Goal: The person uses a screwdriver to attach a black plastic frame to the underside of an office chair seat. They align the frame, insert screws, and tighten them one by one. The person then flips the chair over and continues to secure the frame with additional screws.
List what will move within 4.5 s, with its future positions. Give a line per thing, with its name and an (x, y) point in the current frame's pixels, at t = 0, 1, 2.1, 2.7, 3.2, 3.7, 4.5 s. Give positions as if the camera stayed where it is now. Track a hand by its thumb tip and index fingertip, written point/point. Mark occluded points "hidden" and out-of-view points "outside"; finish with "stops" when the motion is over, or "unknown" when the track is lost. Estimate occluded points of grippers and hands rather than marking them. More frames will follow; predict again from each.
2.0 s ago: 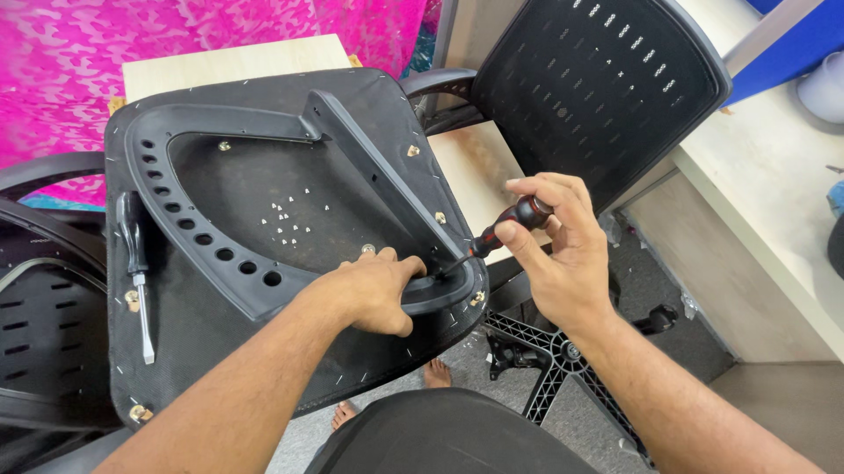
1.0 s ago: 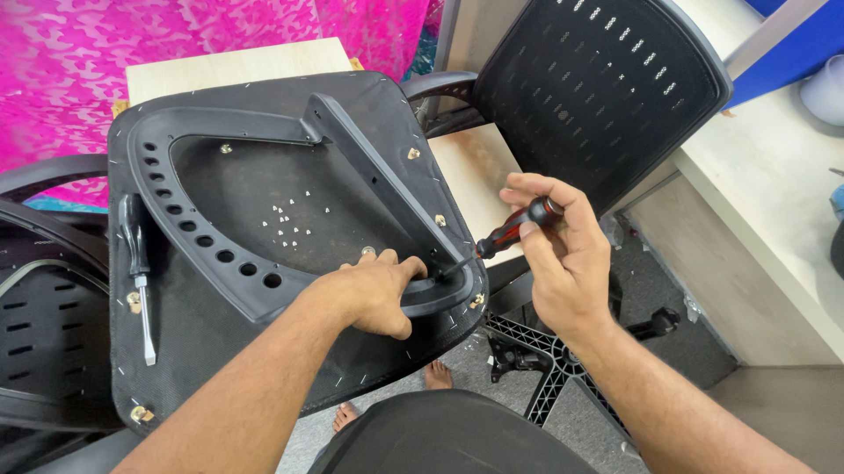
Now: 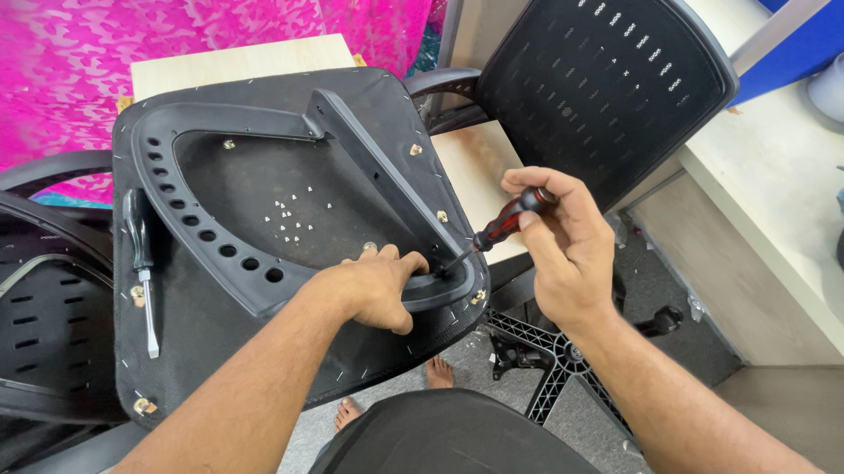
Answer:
red and black screwdriver: (501, 228) (511, 231) (511, 229) (522, 222) (547, 198) (555, 192) (598, 177)
left hand: (396, 333)/(422, 269) (393, 333)/(420, 268) (431, 281)/(421, 263) (437, 282)/(440, 266) (437, 282)/(433, 273) (323, 196)/(314, 199) (239, 169)/(220, 151)
right hand: (519, 216)/(522, 174) (535, 221)/(537, 184) (537, 217)/(535, 180) (543, 208)/(557, 164) (583, 180)/(611, 138) (593, 176)/(619, 135) (637, 133)/(660, 90)

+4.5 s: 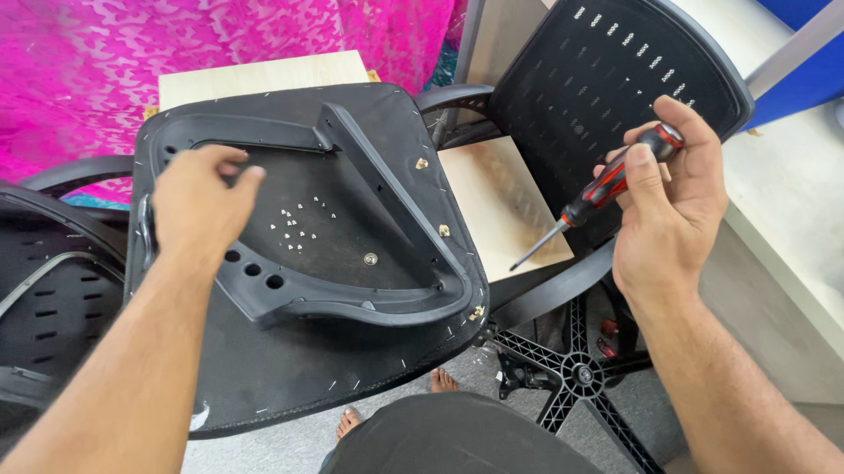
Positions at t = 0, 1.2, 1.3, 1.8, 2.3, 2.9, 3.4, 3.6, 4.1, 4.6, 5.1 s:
red and black screwdriver: (596, 195) (516, 262) (533, 261) (647, 237) (776, 293) (613, 312) (598, 336) (606, 338) (595, 308) (427, 324) (314, 329)
black plastic armrest frame: (305, 217) (352, 170) (374, 159) (596, 63) (648, 190) (558, 220) (529, 231) (523, 235) (533, 247) stops
left hand: (253, 179)/(237, 161) (261, 152)/(206, 125) (297, 124)/(233, 87) (584, 82)/outside (583, 224)/(621, 185) (515, 222)/(522, 202) (431, 228)/(429, 209) (436, 240)/(432, 221) (498, 281)/(490, 250) (417, 345)/(424, 336) (285, 369)/(319, 355)
right hand: (634, 152)/(659, 110) (473, 244)/(475, 219) (492, 243)/(495, 216) (706, 144)/(658, 161) (821, 182)/(744, 214) (596, 252)/(596, 255) (579, 274)/(580, 285) (584, 279)/(583, 287) (591, 217)/(580, 223) (483, 234)/(471, 240) (329, 293)/(351, 252)

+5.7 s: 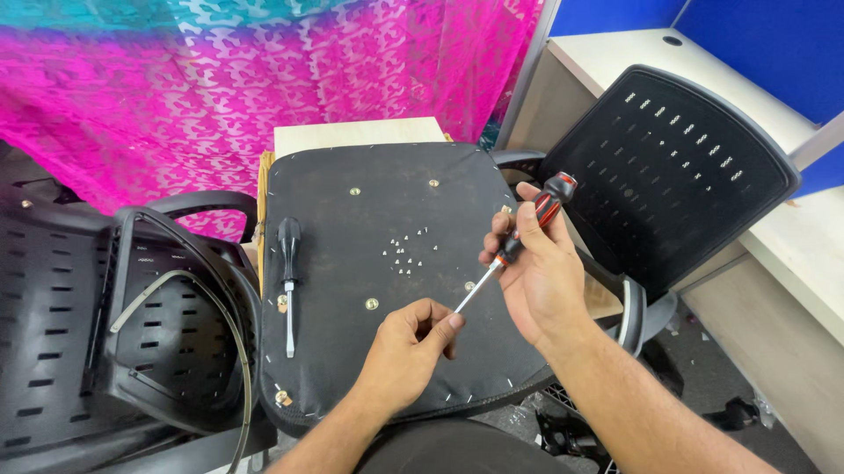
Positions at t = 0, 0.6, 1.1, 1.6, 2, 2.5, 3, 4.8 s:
red and black screwdriver: (514, 245) (563, 238) (522, 225) (420, 218) (370, 223) (328, 242) (349, 267) (488, 276)
black plastic armrest frame: (178, 319) (178, 319) (178, 319) (178, 319) (178, 319) (178, 319) (181, 307) (241, 194)
curved silver trim strip: (218, 303) (218, 303) (218, 303) (218, 303) (218, 303) (218, 303) (220, 308) (363, 147)
left hand: (459, 317)/(456, 334) (482, 304)/(496, 314) (444, 305)/(457, 313) (357, 301)/(364, 313) (290, 303)/(299, 310) (52, 325)/(35, 318) (159, 314)/(94, 297) (62, 126)/(57, 107)
right hand: (532, 205)/(522, 187) (586, 208)/(571, 199) (528, 204)/(523, 184) (413, 203)/(422, 174) (363, 204)/(376, 175) (312, 211)/(321, 191) (335, 228)/(347, 215) (489, 224)/(466, 224)

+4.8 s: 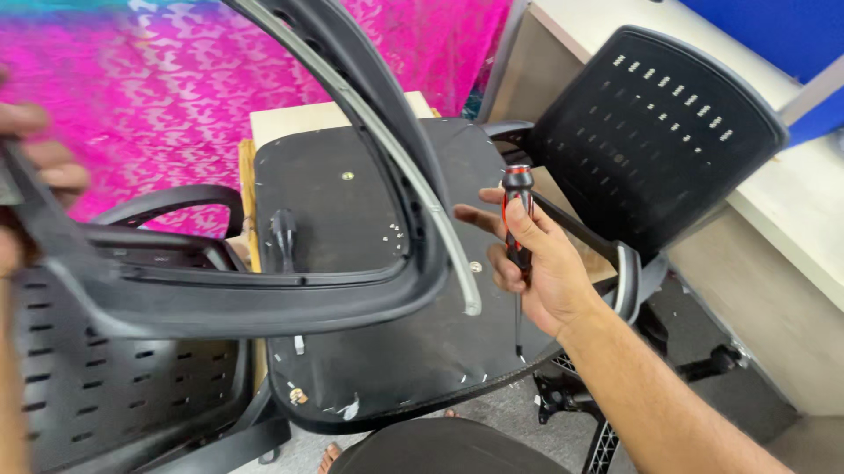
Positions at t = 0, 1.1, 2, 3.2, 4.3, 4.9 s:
red and black screwdriver: (518, 253) (564, 317) (574, 285) (565, 234) (552, 206) (506, 201)
black plastic armrest frame: (244, 184) (425, 231) (434, 231) stops
curved silver trim strip: (376, 125) (455, 183) (443, 134) (457, 149) (476, 208) (480, 205)
left hand: (34, 116)/(21, 94) (348, 213)/(340, 208) (314, 154)/(333, 177) (475, 114)/(470, 102) (392, 214)/(408, 196) (453, 277)/(452, 271)
right hand: (519, 200)/(489, 201) (534, 284)/(536, 279) (551, 280)/(554, 272) (531, 258)/(531, 217) (523, 177)/(523, 160) (490, 217)/(485, 196)

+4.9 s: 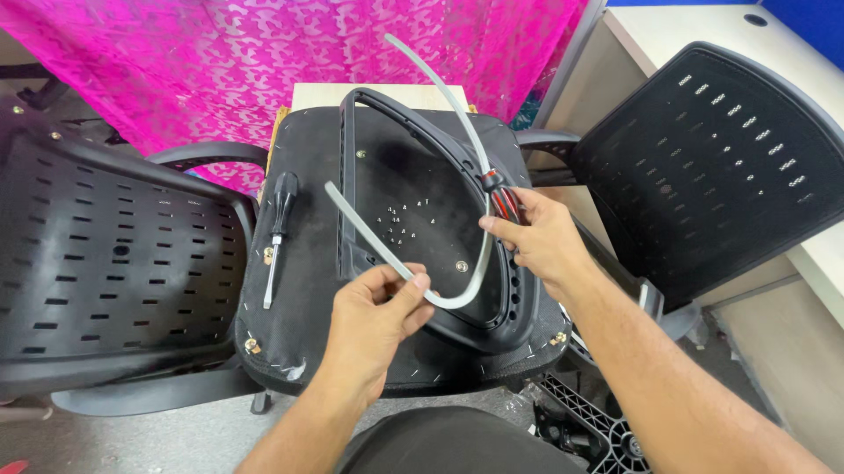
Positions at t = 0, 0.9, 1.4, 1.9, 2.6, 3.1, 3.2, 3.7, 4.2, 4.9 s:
red and black screwdriver: (505, 211) (518, 221) (511, 228) (481, 252) (421, 269) (425, 258) (429, 243) (451, 262) (460, 303) (505, 322)
black plastic armrest frame: (433, 226) (433, 226) (436, 231) (431, 224) (424, 223) (416, 222) (415, 222) (410, 219) stops
left hand: (421, 273)/(427, 268) (387, 267)/(381, 257) (383, 262)/(368, 260) (371, 251)/(364, 253) (366, 254)/(370, 246) (366, 259)/(369, 259) (368, 261)/(371, 263) (371, 264)/(371, 265) (367, 263)/(368, 263) (407, 284)/(395, 286)
right hand: (483, 224)/(486, 202) (505, 242)/(505, 218) (502, 243)/(507, 227) (462, 271)/(470, 247) (405, 290)/(410, 274) (403, 277)/(407, 257) (418, 254)/(411, 218) (428, 277)/(434, 230) (449, 317)/(448, 271) (497, 337)/(503, 294)

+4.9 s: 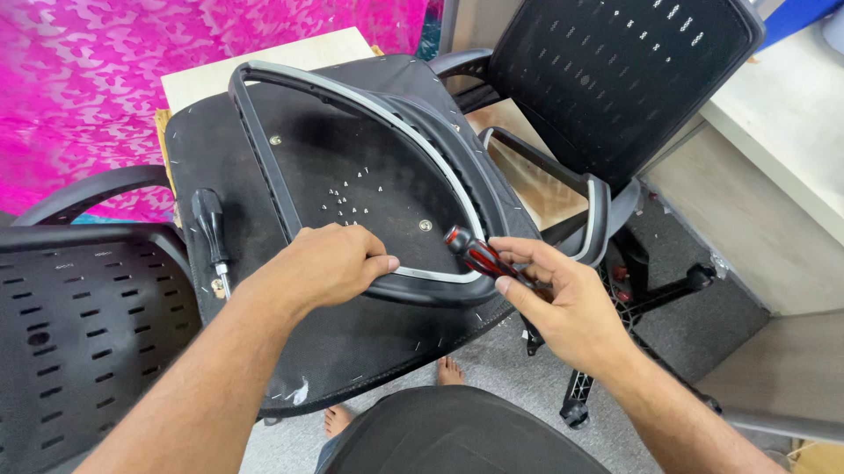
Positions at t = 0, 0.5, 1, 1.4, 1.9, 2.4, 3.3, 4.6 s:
red and black screwdriver: (504, 270) (477, 288) (418, 266) (415, 268) (479, 267) (569, 263) (572, 220) (508, 72)
black plastic armrest frame: (369, 192) (368, 193) (364, 195) (365, 192) (364, 197) (386, 194) (398, 190) (407, 192)
curved silver trim strip: (451, 178) (451, 177) (443, 170) (443, 168) (440, 170) (459, 175) (463, 173) (450, 159)
left hand: (392, 264)/(379, 269) (368, 258)/(362, 257) (328, 257)/(330, 254) (330, 256)/(332, 252) (326, 257)/(336, 251) (462, 278)/(453, 270) (481, 279)/(473, 275) (482, 281)/(471, 280)
right hand: (500, 287)/(492, 243) (472, 301)/(448, 259) (410, 277)/(384, 237) (411, 279)/(383, 240) (477, 250)/(460, 216) (559, 265)/(532, 220) (547, 234)/(551, 215) (475, 97)/(483, 80)

